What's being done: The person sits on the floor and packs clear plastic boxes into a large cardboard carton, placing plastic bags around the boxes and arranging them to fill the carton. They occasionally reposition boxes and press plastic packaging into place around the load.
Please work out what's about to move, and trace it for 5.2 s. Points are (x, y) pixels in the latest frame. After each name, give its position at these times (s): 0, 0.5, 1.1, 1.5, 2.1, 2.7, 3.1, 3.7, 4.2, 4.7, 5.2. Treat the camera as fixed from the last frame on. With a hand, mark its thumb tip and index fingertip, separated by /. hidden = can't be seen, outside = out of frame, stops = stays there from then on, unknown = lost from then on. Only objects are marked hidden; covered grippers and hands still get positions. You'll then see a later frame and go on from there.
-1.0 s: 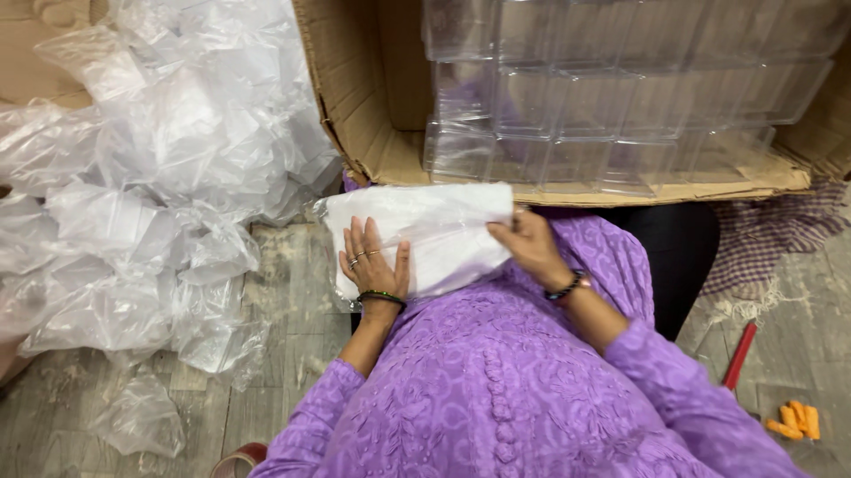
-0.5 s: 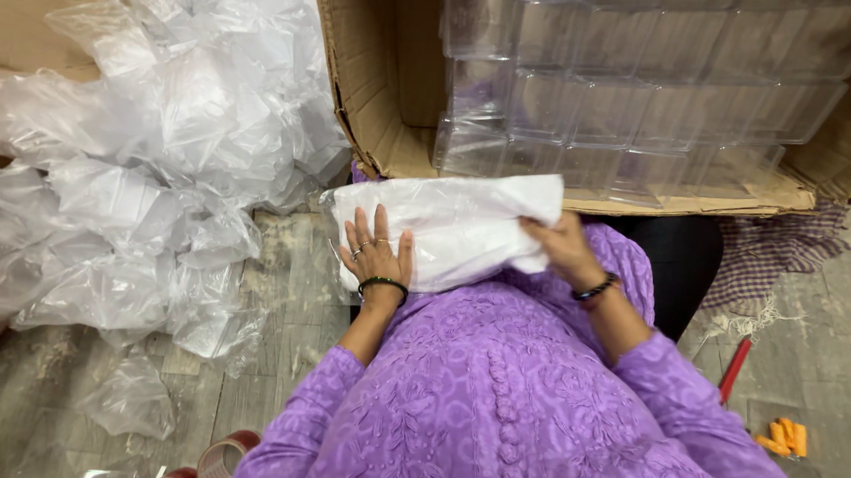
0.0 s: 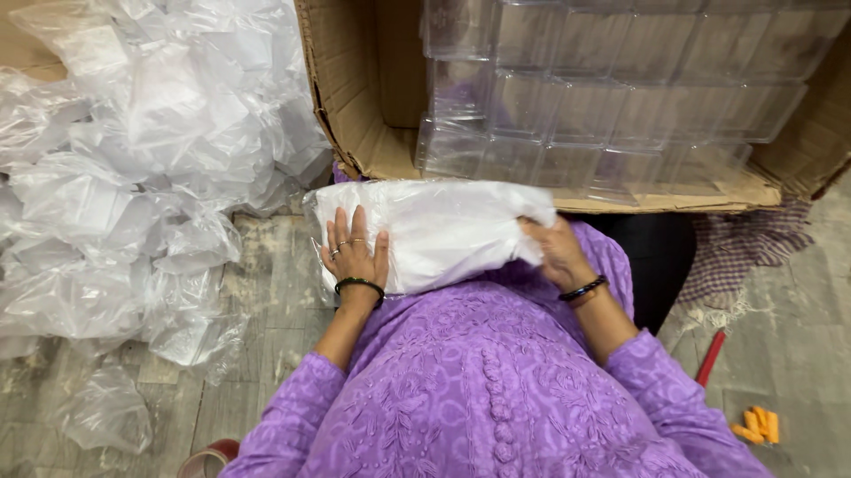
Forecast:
clear packet of white plastic bags: (379, 242) (368, 245) (359, 249) (360, 246) (370, 258) (271, 321) stops
small bunch of white plastic bags: (476, 228) (425, 234) (414, 243) (415, 243) (497, 240) (482, 220) (432, 243) (453, 265) (454, 170) (490, 194) (455, 176)
left hand: (384, 235)/(356, 209) (398, 240)/(370, 194) (376, 232)/(365, 201) (400, 248)/(397, 185) (378, 214)/(389, 205) (331, 262)/(329, 222) (368, 253)/(378, 235) (464, 245)/(479, 227) (440, 143)/(450, 131) (286, 67)/(319, 71) (460, 161)/(486, 139)
right hand: (519, 227)/(515, 214) (452, 236)/(441, 229) (427, 303)/(420, 294) (435, 297)/(410, 286) (553, 237)/(546, 223) (550, 215)/(544, 196) (519, 227)/(510, 219) (484, 200)/(495, 204) (448, 214)/(446, 222) (500, 237)/(496, 224) (460, 233)/(463, 223)

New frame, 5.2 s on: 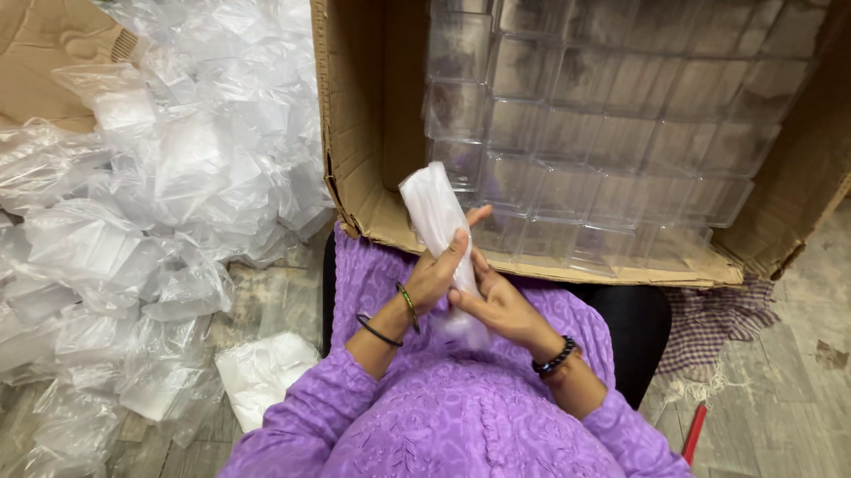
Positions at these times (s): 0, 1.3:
small bunch of white plastic bags: (448, 242) (468, 241)
left hand: (453, 229)/(477, 211) (401, 214)/(454, 202)
right hand: (451, 295)/(453, 285) (502, 285)/(492, 315)

